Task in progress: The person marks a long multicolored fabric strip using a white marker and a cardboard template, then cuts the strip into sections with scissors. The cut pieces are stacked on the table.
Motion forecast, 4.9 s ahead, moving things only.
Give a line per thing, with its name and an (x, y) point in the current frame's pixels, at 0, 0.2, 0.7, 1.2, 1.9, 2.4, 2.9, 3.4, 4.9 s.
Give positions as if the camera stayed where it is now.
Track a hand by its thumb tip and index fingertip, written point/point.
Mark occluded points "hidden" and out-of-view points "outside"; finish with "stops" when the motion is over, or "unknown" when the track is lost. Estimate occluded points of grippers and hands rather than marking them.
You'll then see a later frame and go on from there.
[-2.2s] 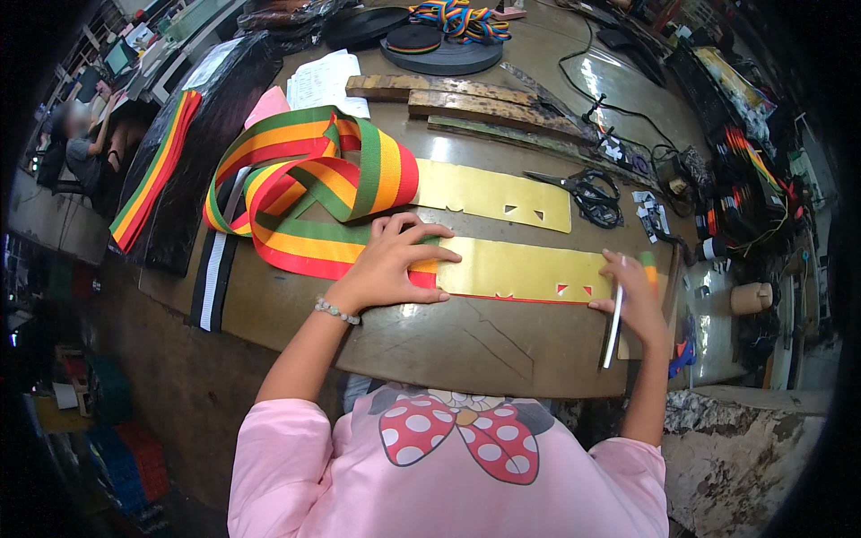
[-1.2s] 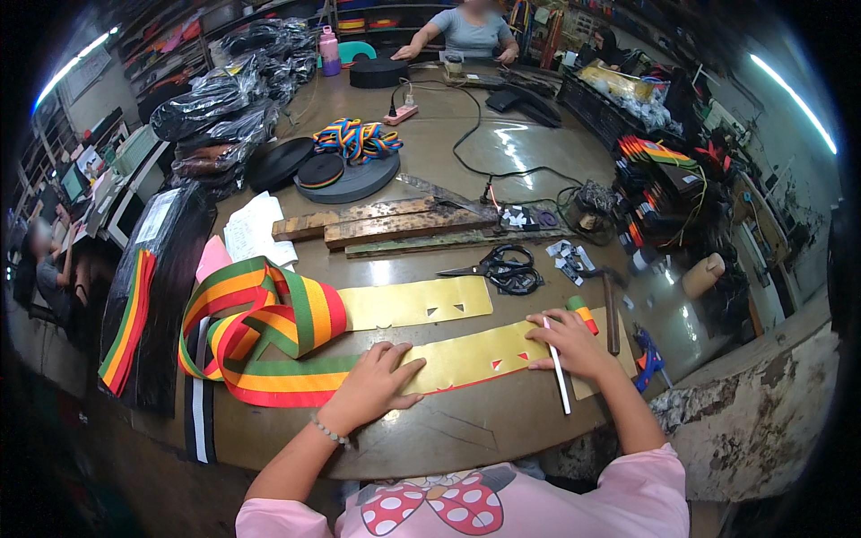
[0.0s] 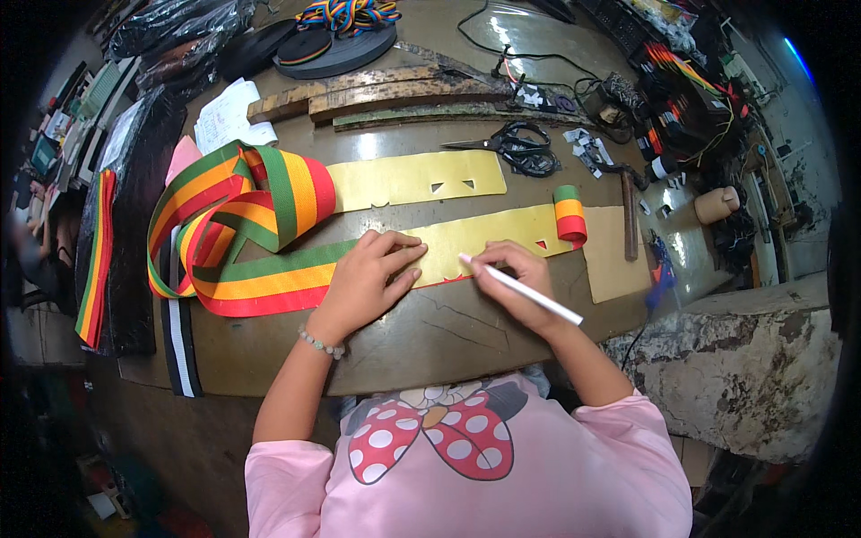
white marker pencil: (522, 289) (523, 301) (521, 294) (567, 266) (613, 258) (620, 249) (582, 243) (588, 280) (582, 159)
yellow cardboard template: (478, 242) (476, 242) (479, 243) (469, 243) (469, 244) (471, 244) (467, 244) (470, 244) (421, 137)
left hand: (415, 275)/(421, 252) (416, 273)/(422, 251) (416, 275)/(423, 251) (423, 276)/(470, 240) (454, 259)/(488, 229) (453, 256)/(500, 226) (452, 257)/(502, 226) (449, 256)/(503, 223) (433, 163)/(436, 121)
right hand: (480, 269)/(481, 261) (474, 281)/(486, 281) (469, 281)/(484, 286) (515, 245)/(528, 253) (566, 228)/(574, 243) (579, 217)/(581, 232) (557, 211)/(561, 209) (569, 248)/(572, 243) (559, 183)/(575, 162)

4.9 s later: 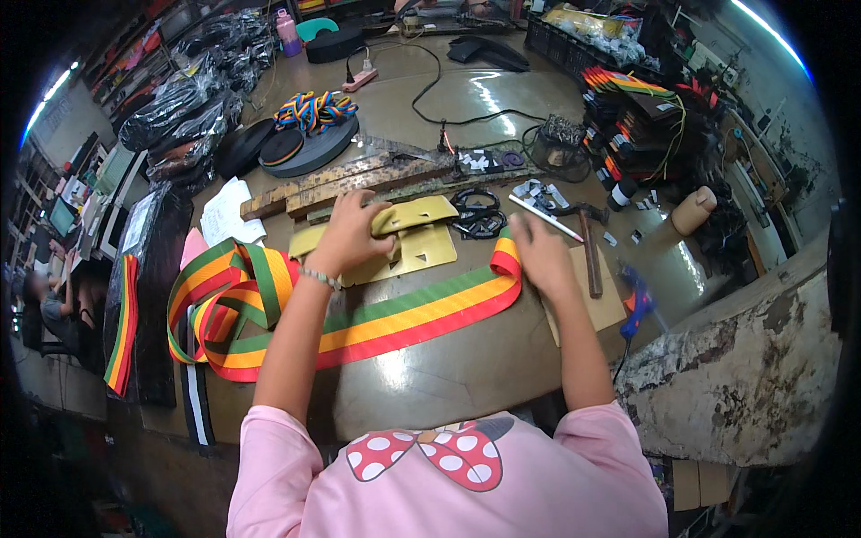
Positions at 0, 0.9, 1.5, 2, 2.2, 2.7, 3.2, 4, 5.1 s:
long red, yellow and green fabric strip: (235, 307) (250, 293) (222, 274) (232, 275) stops
small roll of striped fabric: (507, 250) (528, 202) (491, 126) (491, 130) (494, 134) (497, 137) (496, 141) (499, 138) (492, 149)
left hand: (393, 242)/(391, 205) (454, 275)/(455, 193) (415, 163)/(419, 148) (420, 163)/(428, 150) (420, 166)/(427, 151) (422, 168)/(431, 154) (422, 171)/(432, 158) (423, 166)/(427, 155) (419, 178)/(432, 149)
right hand: (514, 238)/(531, 214) (517, 221)/(514, 174) (471, 125)/(472, 107) (472, 141)/(477, 122) (474, 141)/(480, 123) (476, 145)/(483, 127) (480, 149)/(483, 130) (477, 137)/(484, 130) (475, 150)/(482, 141)

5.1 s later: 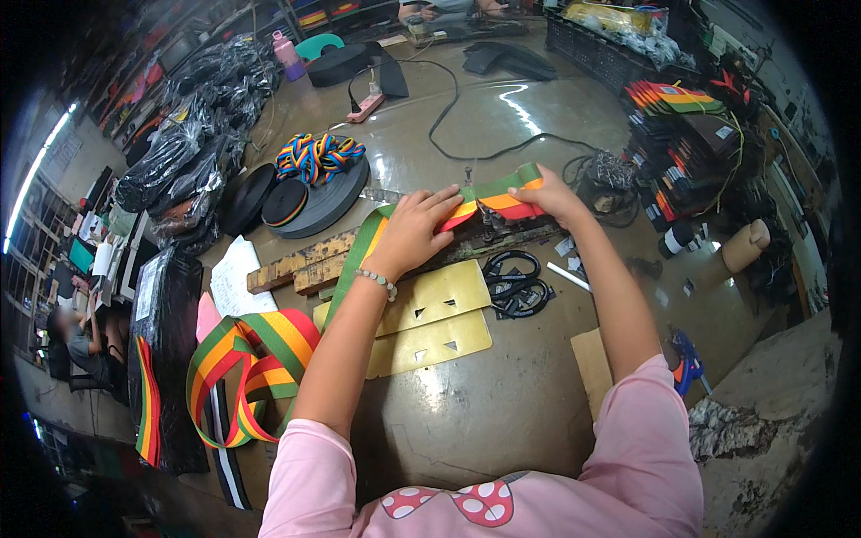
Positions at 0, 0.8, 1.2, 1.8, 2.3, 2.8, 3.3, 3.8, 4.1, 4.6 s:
long red, yellow and green fabric strip: (246, 367) (246, 368) (246, 362) (256, 370) (275, 379) stops
small roll of striped fabric: (527, 188) (528, 192) (529, 193) (567, 294) (514, 478) (494, 477) (467, 420) (463, 417) (466, 424) (466, 428)
left hand: (444, 235)/(457, 198) (444, 245)/(460, 207) (442, 249)/(460, 212) (377, 369)/(387, 334) (341, 398)/(342, 381) (440, 417)/(417, 354) (447, 410)/(421, 350) (445, 402)/(426, 355) (449, 402)/(436, 381) (453, 406)/(441, 394)
right hand: (508, 192)/(514, 179) (514, 198)/(514, 178) (513, 201)/(513, 179) (530, 199)/(486, 218) (438, 336)/(415, 310) (459, 346)/(420, 337) (435, 398)/(447, 388) (454, 399)/(459, 382) (593, 217)/(593, 215) (616, 173)/(619, 173)

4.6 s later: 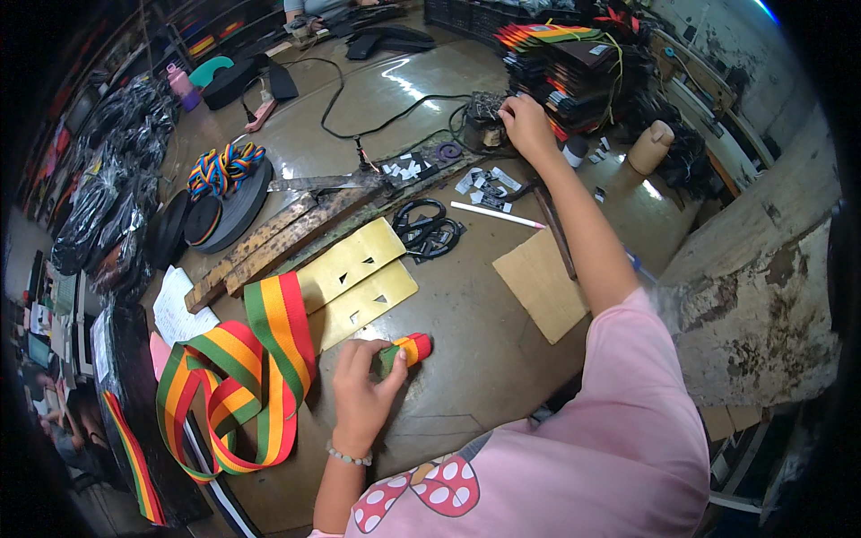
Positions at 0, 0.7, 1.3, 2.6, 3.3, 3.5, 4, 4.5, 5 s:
long red, yellow and green fabric strip: (231, 379) (231, 379) (231, 379) (231, 379) (233, 393) (234, 393) (189, 419) (229, 407) (226, 385)
small roll of striped fabric: (404, 352) (404, 352) (405, 353) (440, 323) (642, 208) stops
left hand: (400, 357)/(384, 348) (403, 357)/(384, 353) (393, 344)/(387, 344) (402, 341)/(399, 316) (231, 430)/(207, 428) (223, 444)/(208, 429) (164, 446)/(160, 432) (366, 400)/(335, 358) (379, 338)/(371, 265)
right hand: (501, 111)/(504, 111) (480, 103)/(479, 100) (413, 315)/(414, 312) (461, 326)/(450, 286) (362, 335)/(370, 286) (304, 368)/(316, 339) (549, 263)/(544, 251) (436, 366)/(435, 325) (480, 294)/(460, 263)

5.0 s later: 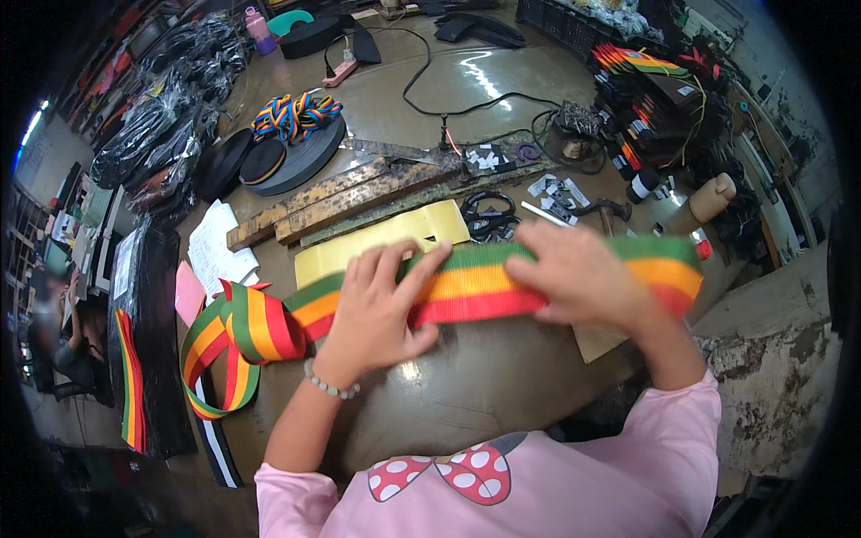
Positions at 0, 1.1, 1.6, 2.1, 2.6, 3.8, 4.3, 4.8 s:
long red, yellow and green fabric strip: (256, 330) (266, 287) (265, 287) (264, 286) (263, 289) (262, 288) (250, 294) (276, 279)
striped fabric piece with folded end: hidden hidden hidden hidden hidden (553, 157) (456, 309) (459, 309)
left hand: (426, 317)/(440, 244) (418, 176)/(434, 145) (418, 179)/(434, 149) (418, 176)/(434, 149) (417, 180)/(434, 154) (421, 193)/(423, 174) (448, 189)/(415, 113) (428, 214)/(384, 138)
right hand: (535, 297)/(525, 263) (509, 144)/(476, 136) (510, 149)/(478, 143) (513, 144)/(478, 140) (520, 148)/(481, 144) (539, 162)/(499, 159) (425, 355)/(377, 317) (458, 148)/(435, 155)

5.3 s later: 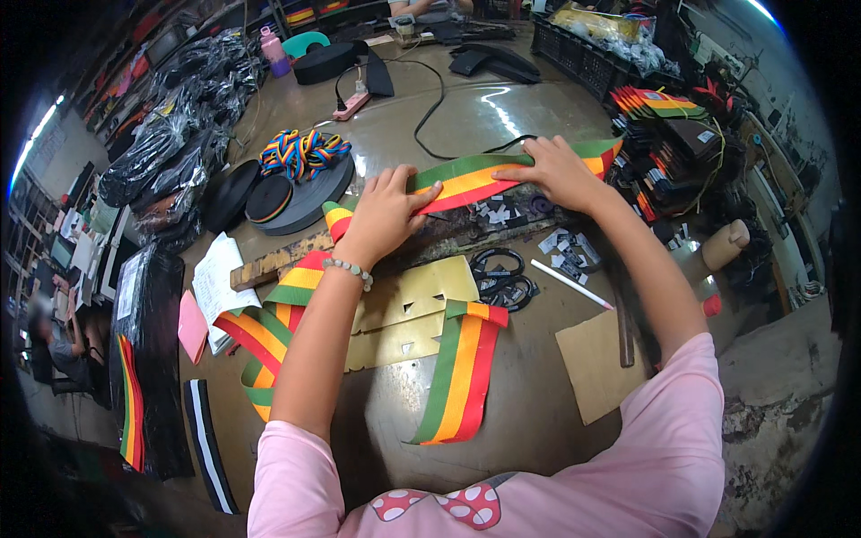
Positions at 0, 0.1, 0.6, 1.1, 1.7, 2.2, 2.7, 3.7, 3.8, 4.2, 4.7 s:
long red, yellow and green fabric strip: (280, 316) (282, 316) (279, 316) (278, 319) (278, 320) (277, 320) (277, 322) (276, 320) (271, 321) (295, 344) (287, 343)
striped fabric piece with slanted ends: hidden hidden hidden hidden hidden hidden (556, 200) (578, 200) (590, 193) (460, 422) (481, 446)
left hand: (420, 216)/(441, 184) (423, 219)/(442, 189) (427, 225)/(445, 195) (428, 225)/(444, 199) (426, 220)/(446, 199) (423, 227)/(442, 197) (420, 240)/(433, 216) (421, 241)/(423, 219) (409, 237)/(402, 209) (383, 196)/(323, 97) (307, 155)/(162, 95)
right hand: (540, 175)/(497, 174) (542, 181)/(496, 178) (540, 184)/(498, 186) (532, 187)/(498, 191) (534, 188)/(498, 192) (538, 193)/(496, 190) (538, 209)/(504, 205) (578, 205)/(540, 206) (585, 206)/(542, 205) (458, 419)/(416, 401) (265, 153)/(219, 127)

